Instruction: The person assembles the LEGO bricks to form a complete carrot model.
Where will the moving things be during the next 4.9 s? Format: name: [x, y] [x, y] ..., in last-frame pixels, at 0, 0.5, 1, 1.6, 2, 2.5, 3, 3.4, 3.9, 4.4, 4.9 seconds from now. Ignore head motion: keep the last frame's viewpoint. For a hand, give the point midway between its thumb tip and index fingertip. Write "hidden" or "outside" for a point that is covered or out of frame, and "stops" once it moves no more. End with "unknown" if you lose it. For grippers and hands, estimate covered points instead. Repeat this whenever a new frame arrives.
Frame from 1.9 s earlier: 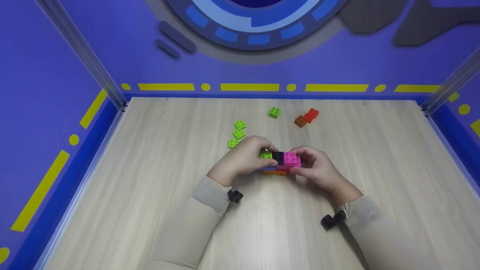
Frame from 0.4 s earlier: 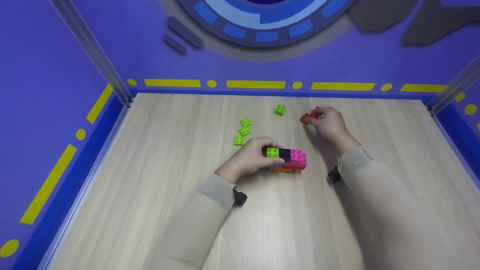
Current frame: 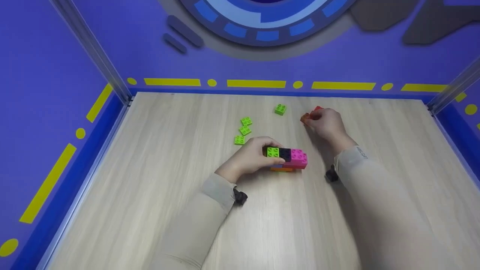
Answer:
brown square brick: [305, 119] [302, 120] [302, 127] [286, 141] [281, 149] stops
right hand: [310, 122] [306, 123] [306, 128] [292, 145] [286, 153] [283, 154] stops

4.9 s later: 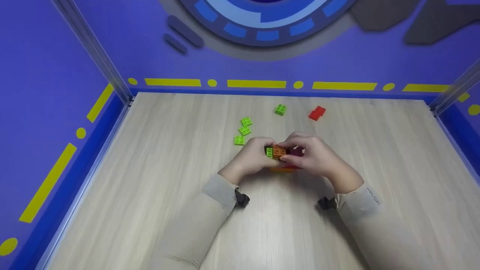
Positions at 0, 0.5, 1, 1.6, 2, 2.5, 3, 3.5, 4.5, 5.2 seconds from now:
lime green square brick: [281, 110] [281, 110] [281, 110] [281, 110] [280, 109] [284, 118] [287, 122] [294, 136] [293, 151] [292, 151]
right hand: [282, 157] [285, 151] [296, 115] [291, 103] [281, 110] [286, 122] [287, 126] [294, 138] [294, 153] [291, 154]

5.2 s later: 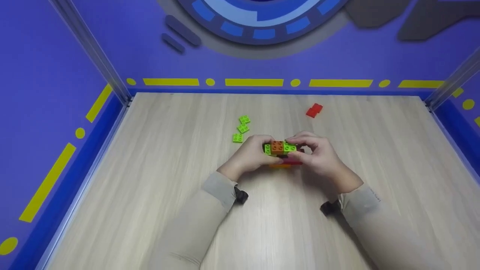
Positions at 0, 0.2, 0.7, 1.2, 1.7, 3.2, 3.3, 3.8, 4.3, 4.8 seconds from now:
lime green flat plate: [237, 138] [237, 138] [239, 138] [240, 138] [238, 138] [267, 144] stops
left hand: [283, 159] [284, 159] [269, 142] [241, 136] [243, 141] [273, 149] stops

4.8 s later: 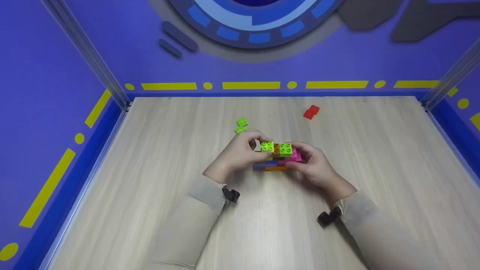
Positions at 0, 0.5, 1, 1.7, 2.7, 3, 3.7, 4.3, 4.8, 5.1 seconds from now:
red flat plate: [314, 110] [314, 110] [314, 110] [314, 110] [314, 110] [314, 110] [314, 110] [318, 110] [306, 126] [302, 136]
right hand: [288, 157] [288, 157] [288, 158] [287, 157] [311, 120] [324, 105] [319, 116] [320, 114] [307, 129] [303, 138]

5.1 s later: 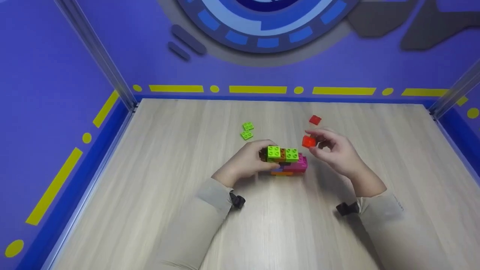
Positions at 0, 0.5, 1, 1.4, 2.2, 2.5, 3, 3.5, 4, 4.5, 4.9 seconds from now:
red flat plate: [309, 142] [300, 152] stops
lime green flat plate: [246, 135] [246, 135] [246, 135] [246, 135] [246, 135] [246, 135] [247, 135] [247, 134] [251, 131] [269, 131] [283, 142]
left hand: [282, 162] [283, 161] [283, 161] [283, 162] [283, 162] [263, 137] [248, 134] [251, 138] [254, 135] [272, 135] [286, 147]
right hand: [310, 144] [301, 156] [298, 157] [296, 157] [296, 160] stops

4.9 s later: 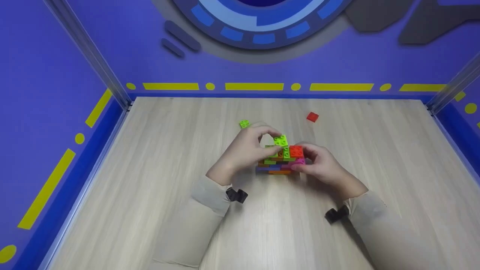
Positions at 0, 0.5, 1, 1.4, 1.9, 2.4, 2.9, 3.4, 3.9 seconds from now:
lime green flat plate: [281, 140] [284, 149] stops
left hand: [284, 145] [288, 153] [290, 155] [290, 153] [291, 154] [290, 154] [259, 126] [244, 121] [247, 128]

